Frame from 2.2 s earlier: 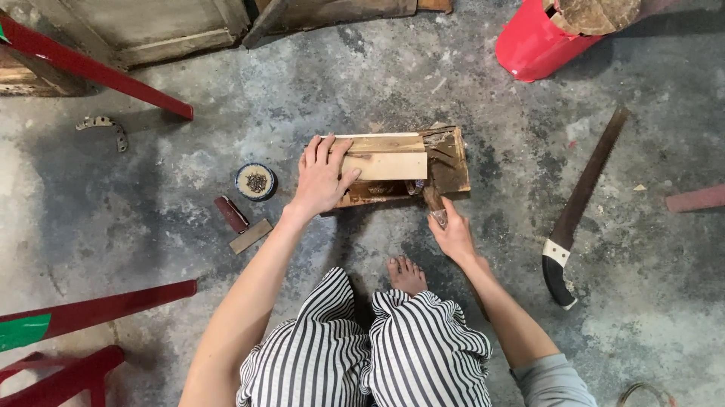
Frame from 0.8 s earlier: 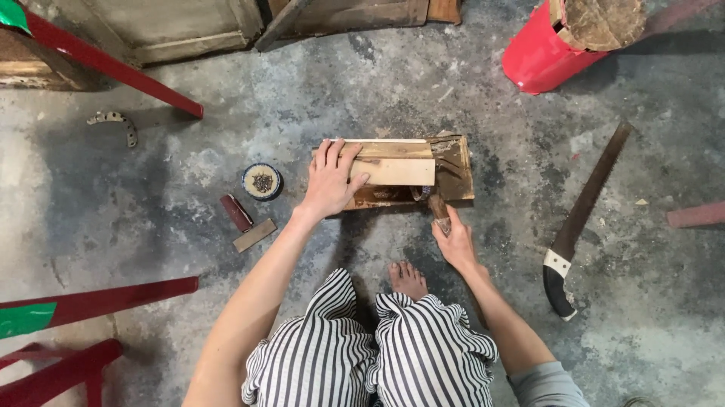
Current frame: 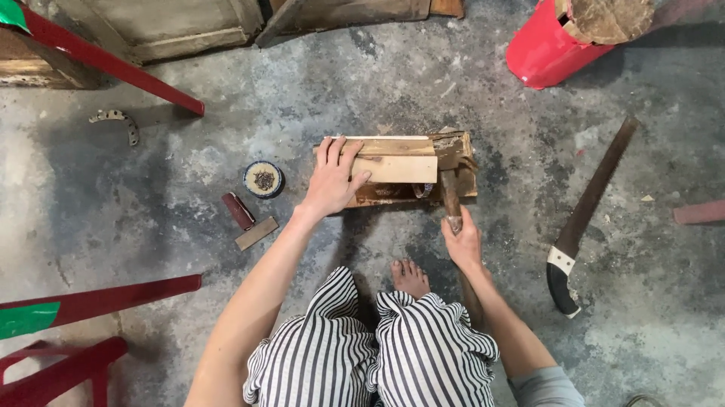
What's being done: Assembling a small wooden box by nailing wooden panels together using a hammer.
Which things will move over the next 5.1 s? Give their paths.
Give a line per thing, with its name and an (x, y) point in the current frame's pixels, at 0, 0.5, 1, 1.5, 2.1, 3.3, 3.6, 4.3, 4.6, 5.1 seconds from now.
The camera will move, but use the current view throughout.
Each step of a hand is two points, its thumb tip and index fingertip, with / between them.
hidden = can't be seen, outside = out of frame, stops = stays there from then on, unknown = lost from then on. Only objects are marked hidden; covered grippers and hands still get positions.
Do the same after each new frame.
claw hammer with wooden handle: (452, 203) (477, 237) (476, 290) (480, 285) stops
left hand: (369, 173)/(359, 144) (368, 182)/(359, 142) (367, 182)/(362, 142) (366, 182)/(362, 142) (367, 180)/(363, 140) (386, 201)/(388, 194) (406, 182)/(401, 183) (405, 190)/(411, 173) (407, 189)/(402, 188) (406, 190)/(398, 196)
right hand: (443, 222)/(456, 206) (462, 258)/(480, 246) (469, 313)/(489, 299) (412, 204)/(429, 185) (415, 187)/(415, 189) (417, 191)/(422, 191) (419, 192)/(438, 175) (416, 188)/(434, 172) (424, 203)/(424, 184) (435, 160)/(427, 158)

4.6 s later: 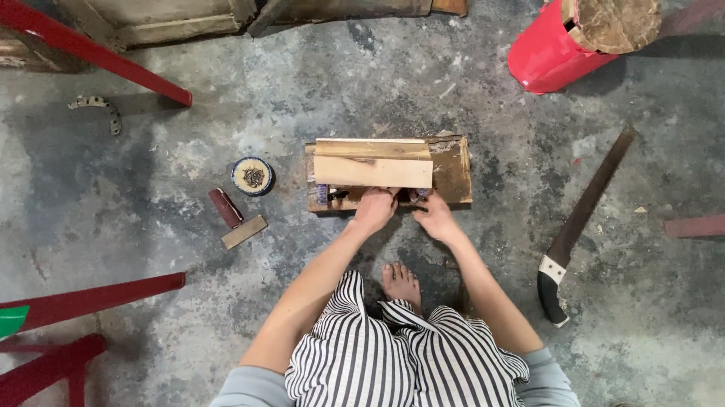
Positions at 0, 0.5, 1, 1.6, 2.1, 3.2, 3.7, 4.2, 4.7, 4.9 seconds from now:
claw hammer with wooden handle: (469, 293) (469, 293) (469, 293) (469, 293) (469, 293) (467, 300) (486, 225) (432, 215) stops
left hand: (399, 198)/(394, 196) (397, 199)/(389, 205) (398, 198)/(388, 200) (400, 196)/(391, 197) (400, 197)/(390, 199) (391, 215)/(397, 196) stops
right hand: (416, 213)/(416, 192) (429, 168)/(420, 165) (422, 179)/(419, 178) (422, 183)/(420, 177) (420, 185)/(419, 180) (472, 300)/(486, 297) (467, 260)/(481, 253) (426, 239)/(437, 229) (423, 240)/(436, 227) (420, 243)/(434, 226)

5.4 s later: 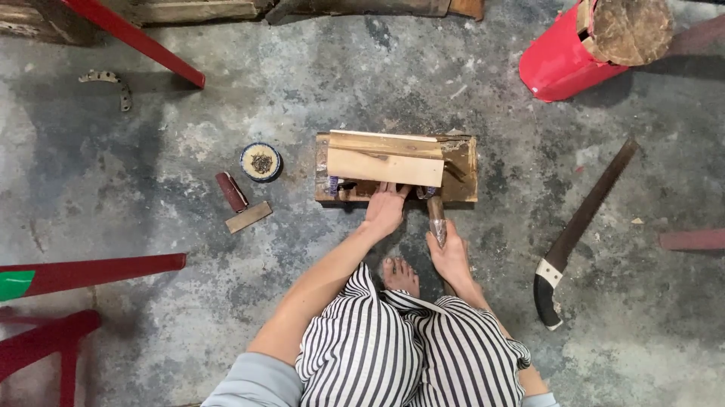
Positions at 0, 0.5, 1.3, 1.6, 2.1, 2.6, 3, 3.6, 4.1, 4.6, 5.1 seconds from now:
claw hammer with wooden handle: (435, 211) (438, 211) (440, 210) (440, 209) (496, 249) (485, 272) stops
left hand: (396, 207)/(408, 185) (396, 205)/(407, 184) (401, 212)/(408, 186) (401, 211)/(408, 186) (400, 201)/(410, 180) (406, 198)/(398, 193) (404, 203)/(397, 198) (407, 205)/(404, 190) (407, 206)/(410, 186) (402, 212)/(408, 188) (338, 208)/(323, 202)
right hand: (427, 234)/(438, 225) (429, 234)/(443, 218) (430, 231)/(445, 216) (430, 230)/(446, 214) (475, 277)/(487, 271) (480, 292)/(492, 291) (439, 188)/(439, 177) (433, 174)/(432, 177) (433, 179)/(432, 176) (436, 184)/(433, 175) (434, 188)/(433, 175)

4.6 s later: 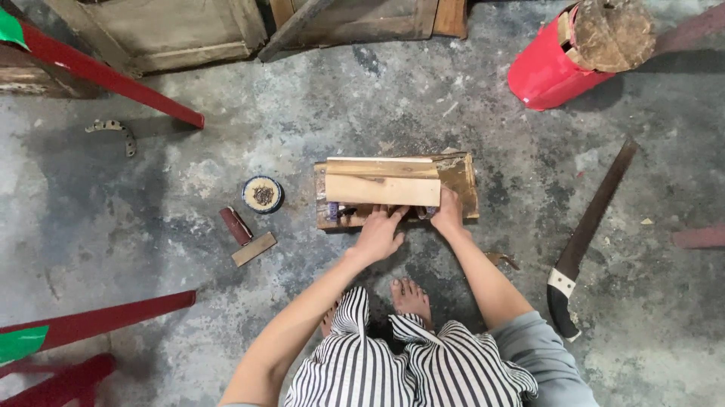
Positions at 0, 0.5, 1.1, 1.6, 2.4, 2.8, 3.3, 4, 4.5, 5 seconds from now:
left hand: (399, 234)/(404, 209) (334, 237)/(319, 232) (328, 198)/(330, 190) (327, 198)/(328, 194) (326, 196)/(327, 193) (326, 194)/(327, 190) (356, 245)/(358, 244) (420, 218)/(415, 197) stops
right hand: (432, 201)/(429, 192) (431, 204)/(429, 191) (431, 202)/(432, 192) (437, 186)/(428, 186) (434, 182)/(431, 182) (430, 180)/(429, 180) (426, 175)/(424, 177) (436, 174)/(432, 175) (433, 185)/(430, 181) (478, 307)/(502, 297)

